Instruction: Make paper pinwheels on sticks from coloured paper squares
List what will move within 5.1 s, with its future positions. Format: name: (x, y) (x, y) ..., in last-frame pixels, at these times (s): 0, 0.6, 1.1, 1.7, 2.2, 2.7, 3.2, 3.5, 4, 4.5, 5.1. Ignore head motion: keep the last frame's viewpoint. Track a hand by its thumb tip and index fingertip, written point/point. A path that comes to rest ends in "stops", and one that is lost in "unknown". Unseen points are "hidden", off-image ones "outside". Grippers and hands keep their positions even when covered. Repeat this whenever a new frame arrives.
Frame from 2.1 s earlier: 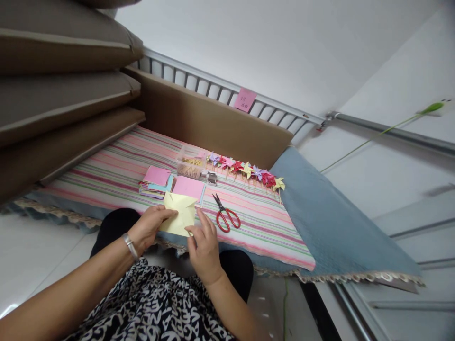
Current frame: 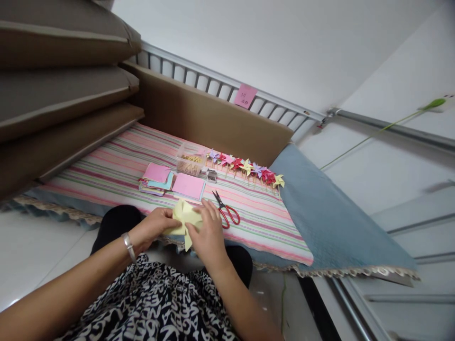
yellow paper square folded into a pinwheel: (184, 221) (192, 225) (191, 210) (176, 208) (175, 208) (176, 212) (178, 215) (178, 216) (177, 217) (183, 229) (186, 221)
left hand: (184, 223)/(185, 224) (192, 225)/(193, 220) (194, 211)/(193, 211) (178, 206)/(177, 208) (178, 208)/(178, 209) (180, 212)/(180, 210) (185, 220)/(186, 216) (185, 220)/(186, 217) (184, 222)/(183, 220) (185, 229)/(186, 229) (190, 224)/(193, 217)
right hand: (191, 222)/(193, 209) (191, 225)/(192, 203) (192, 208)/(201, 194) (190, 219)/(196, 200) (192, 230)/(179, 217) (186, 225)/(182, 225) (185, 220)/(183, 223) (185, 220)/(184, 223) (184, 221)/(183, 224) (190, 227)/(185, 201) (190, 218)/(203, 196)

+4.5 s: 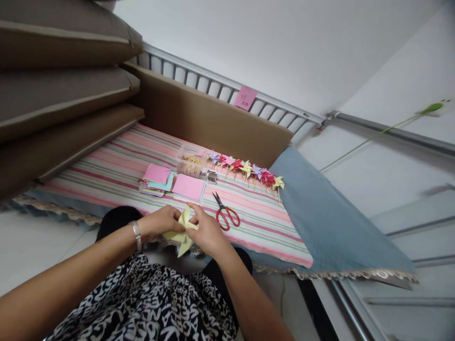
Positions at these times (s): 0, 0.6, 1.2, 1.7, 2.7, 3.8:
yellow paper square folded into a pinwheel: (183, 231) (187, 223) (183, 216) (177, 213) (182, 214) (185, 221)
left hand: (186, 231)/(187, 231) (191, 226)/(194, 219) (188, 216)/(188, 216) (182, 212)/(182, 212) (188, 215)/(188, 212) (192, 226)/(194, 223)
right hand: (191, 229)/(185, 202) (191, 220)/(204, 197) (188, 219)/(200, 199) (198, 231)/(184, 221) (200, 234)/(189, 232) (194, 226)/(192, 228)

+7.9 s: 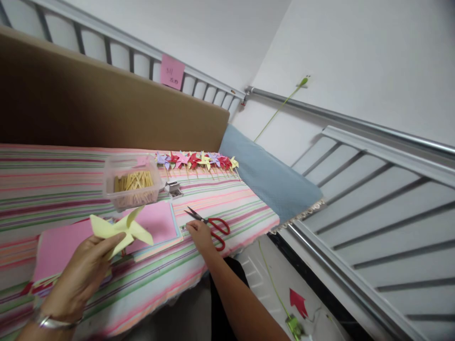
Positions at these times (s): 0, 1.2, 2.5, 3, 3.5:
left hand: (132, 234)/(130, 236) (132, 227)/(134, 222) (136, 229)/(137, 227) unknown
right hand: (189, 227)/(186, 229) (138, 232)/(133, 235) (141, 232)/(137, 232) (144, 232)/(145, 227) (144, 230)/(144, 229)

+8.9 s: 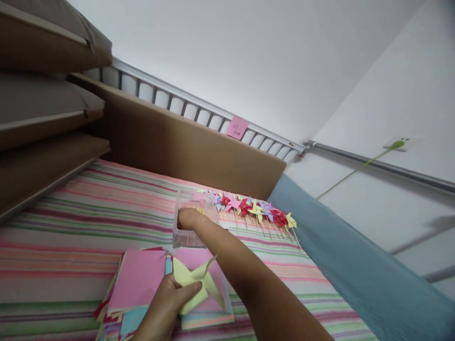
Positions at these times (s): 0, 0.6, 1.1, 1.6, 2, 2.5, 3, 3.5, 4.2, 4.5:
yellow paper square folded into a pinwheel: (198, 283) (212, 292) (225, 300) (243, 273) (235, 268) stops
right hand: (178, 228)/(178, 223) (193, 211)/(193, 216) (244, 260)/(234, 259) (242, 258)/(238, 260) (236, 257)/(233, 257) (238, 261)/(235, 259) (240, 262)/(239, 259) (239, 263)/(238, 259) stops

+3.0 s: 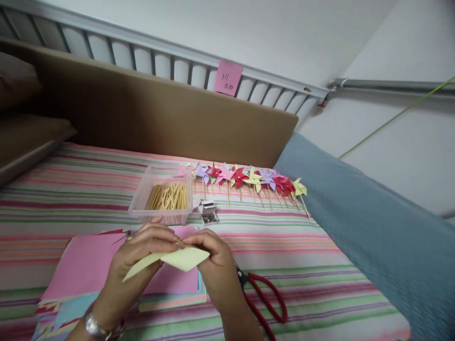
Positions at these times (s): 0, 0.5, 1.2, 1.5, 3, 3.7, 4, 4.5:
yellow paper square folded into a pinwheel: (174, 258) (175, 259) (174, 260) (174, 259) (175, 245) (172, 248) (159, 234) (139, 215)
thin wooden stick: (182, 244) (180, 245) (181, 246) (181, 246) hidden hidden (189, 242) (175, 234)
right hand: (187, 248)/(180, 245) (186, 249)/(180, 246) (186, 252)/(179, 247) (187, 252)/(179, 246) (178, 247)/(178, 232) (177, 250)/(176, 237) (193, 246)/(188, 241) (191, 246)/(189, 255)

